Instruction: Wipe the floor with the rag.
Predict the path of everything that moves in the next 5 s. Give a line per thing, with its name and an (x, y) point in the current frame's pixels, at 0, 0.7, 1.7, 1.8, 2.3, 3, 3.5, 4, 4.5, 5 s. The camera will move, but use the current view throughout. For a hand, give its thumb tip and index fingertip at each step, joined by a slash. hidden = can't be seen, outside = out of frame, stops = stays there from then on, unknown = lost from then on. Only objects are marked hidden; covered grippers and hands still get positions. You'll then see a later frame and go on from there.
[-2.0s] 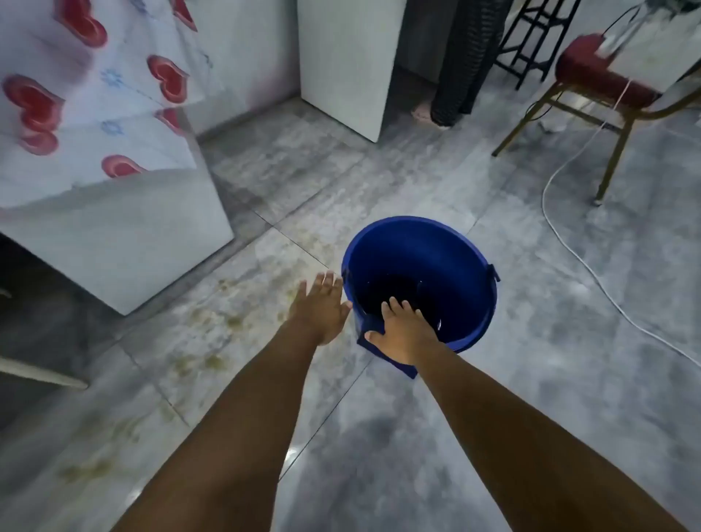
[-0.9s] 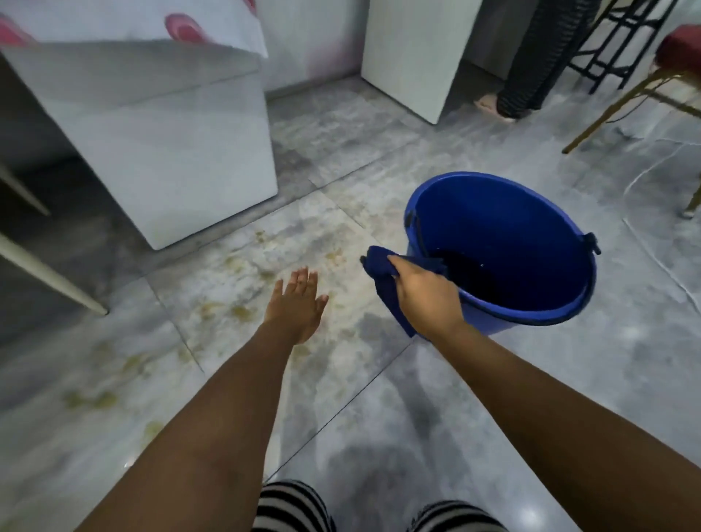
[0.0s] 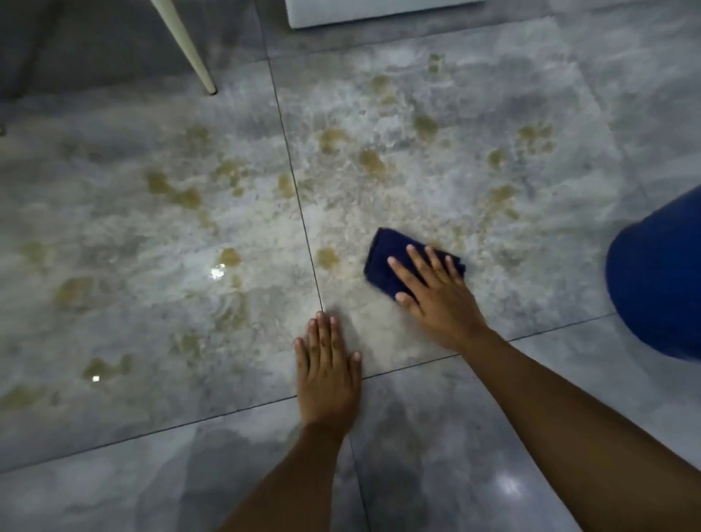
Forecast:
dark blue rag: (407, 267) (372, 284) (433, 280) (439, 262) (472, 280) (504, 258) (481, 220) (493, 205) (514, 228) (516, 296)
left hand: (354, 354)/(330, 326) (334, 358)/(312, 328) (366, 260)/(347, 228) (372, 260)/(355, 228) (377, 259)/(365, 224) (425, 237)/(414, 205) (424, 236)/(412, 203) (425, 238)/(415, 205) (428, 234)/(415, 200) (436, 244)/(424, 210)
right hand: (400, 296)/(397, 261) (366, 330)/(355, 300) (406, 297)/(415, 269) (416, 277)/(422, 249) (444, 287)/(460, 263) (478, 262)/(491, 242) (454, 231)/(461, 208) (465, 216)/(473, 193) (488, 229)/(501, 207) (493, 293)/(514, 269)

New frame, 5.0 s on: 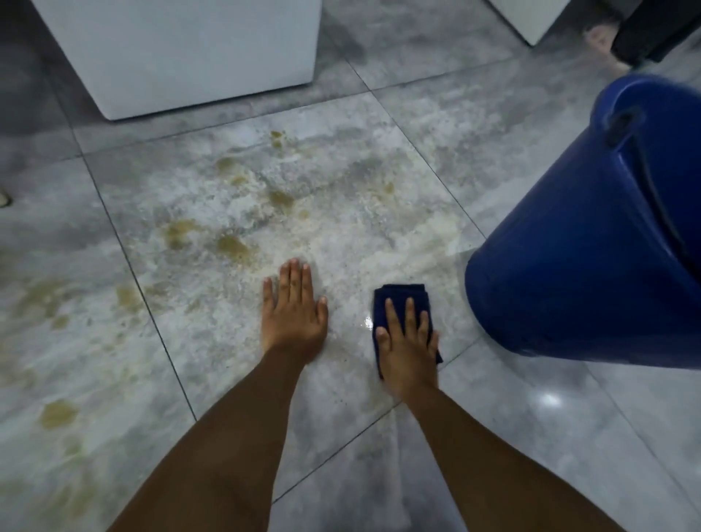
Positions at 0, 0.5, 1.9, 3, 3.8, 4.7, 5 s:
dark blue rag: (404, 326) (420, 260) (429, 217) (354, 326) (334, 382) (230, 250) (170, 270)
left hand: (319, 293)/(299, 260) (337, 259)/(317, 223) (344, 242)/(325, 213) (246, 321)/(212, 294) (216, 331)/(183, 304) (200, 343)/(150, 324) (205, 336)/(159, 323)
right hand: (385, 325)/(398, 297) (399, 258)/(410, 235) (413, 212)/(426, 199) (325, 335)/(333, 307) (310, 385)/(322, 351) (225, 274)/(205, 250) (166, 297)/(138, 278)

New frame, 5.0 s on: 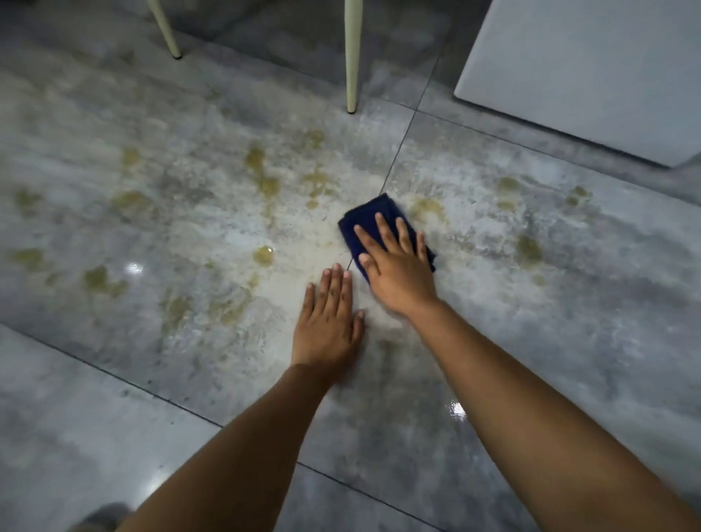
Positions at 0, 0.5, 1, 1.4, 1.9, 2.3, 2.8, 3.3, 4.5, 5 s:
dark blue rag: (381, 237) (357, 224) (389, 235) (447, 265) (494, 246) (504, 246) (508, 242) (484, 192) (579, 212) (575, 279)
left hand: (358, 305)/(342, 266) (349, 297)/(334, 258) (347, 297)/(332, 258) (382, 267)/(374, 224) (432, 249)/(406, 205) (432, 247)/(404, 201) (445, 209)/(426, 166) (444, 213)/(425, 170) (450, 209)/(429, 166) (475, 239)/(466, 201)
right hand: (362, 253)/(358, 224) (340, 242)/(330, 216) (366, 252)/(364, 226) (417, 269)/(433, 241) (468, 240)/(487, 218) (478, 238)/(498, 219) (481, 240)/(497, 216) (464, 191)/(468, 168) (559, 200)/(575, 186) (555, 271)/(575, 254)

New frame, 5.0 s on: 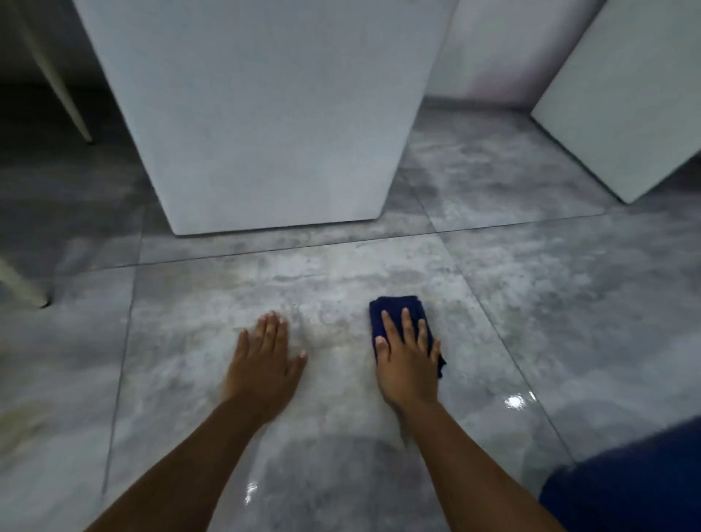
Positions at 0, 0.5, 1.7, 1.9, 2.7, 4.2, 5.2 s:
dark blue rag: (403, 335) (455, 311) (471, 290) (537, 327) (467, 383) outside outside
left hand: (302, 348)/(278, 314) (370, 323)/(341, 289) (358, 319)/(327, 287) (353, 307)/(321, 275) (362, 382)/(339, 341) (261, 522)/(241, 465) (258, 491)/(235, 439)
right hand: (385, 337)/(393, 311) (434, 306)/(445, 285) (454, 280)/(465, 265) (520, 310)/(542, 306) (441, 377)/(459, 351) outside/(335, 521) outside

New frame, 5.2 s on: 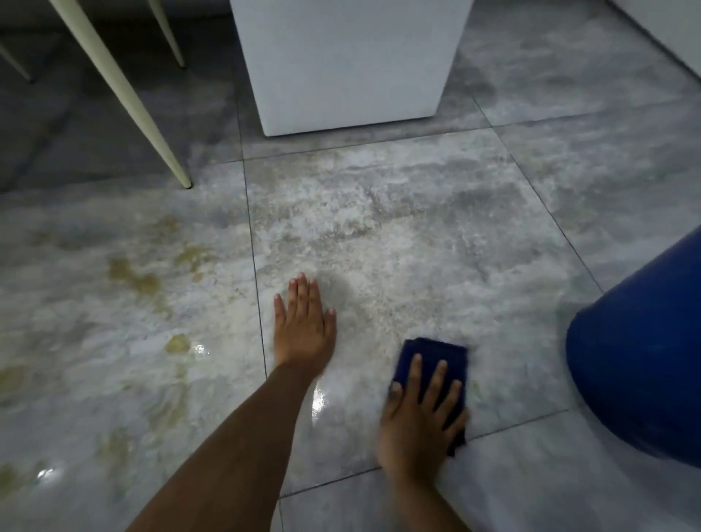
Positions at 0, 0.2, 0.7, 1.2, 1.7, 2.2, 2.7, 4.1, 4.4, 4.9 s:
dark blue rag: (430, 388) (391, 326) (333, 374) (307, 389) (336, 305) (323, 276) (290, 238) (303, 284) (336, 294) (307, 341)
left hand: (326, 306)/(304, 277) (306, 294)/(281, 267) (281, 289)/(257, 264) (278, 293)/(255, 268) (278, 307)/(256, 281) (278, 313)/(255, 294) (272, 307)/(250, 285) (284, 367)/(251, 352) (284, 354)/(248, 338) (259, 412)/(222, 398)
right hand: (394, 385)/(410, 363) (361, 334)/(373, 308) (303, 394)/(312, 355) (281, 420)/(279, 381) (313, 320)/(316, 292) (308, 296)/(302, 269) (278, 253)/(271, 234) (299, 307)/(283, 283) (323, 316)/(316, 288) (294, 368)/(282, 338)

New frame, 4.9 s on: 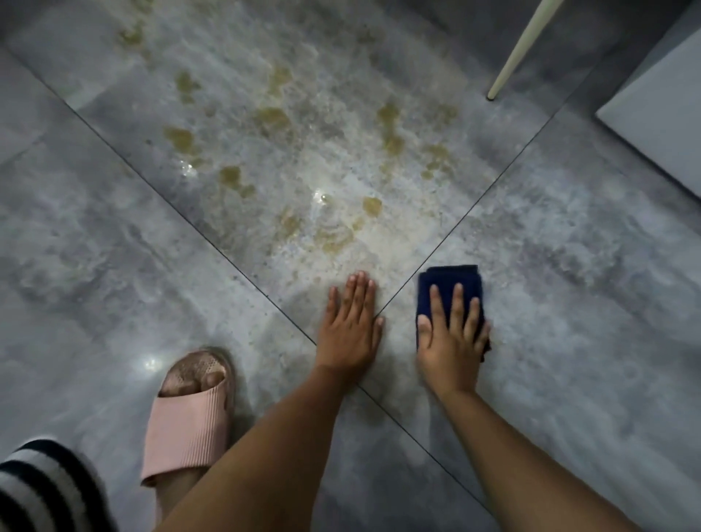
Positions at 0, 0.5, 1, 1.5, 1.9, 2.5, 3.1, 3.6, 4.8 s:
dark blue rag: (451, 312) (440, 347) (330, 295) (297, 265) (280, 264) (353, 203) (411, 248) (452, 236) (412, 140)
left hand: (380, 315)/(367, 278) (333, 317)/(319, 284) (205, 287)/(179, 260) (194, 292)/(176, 262) (210, 295)/(190, 263) (264, 264)/(249, 232) (301, 254)/(287, 219) (343, 193)/(333, 161) (363, 185)/(350, 150)
right hand: (424, 316)/(436, 288) (405, 354)/(427, 325) (314, 307)/(318, 280) (277, 284)/(282, 253) (262, 282)/(265, 251) (335, 213)/(344, 186) (389, 246)/(409, 224) (431, 236)/(454, 218) (394, 147)/(397, 125)

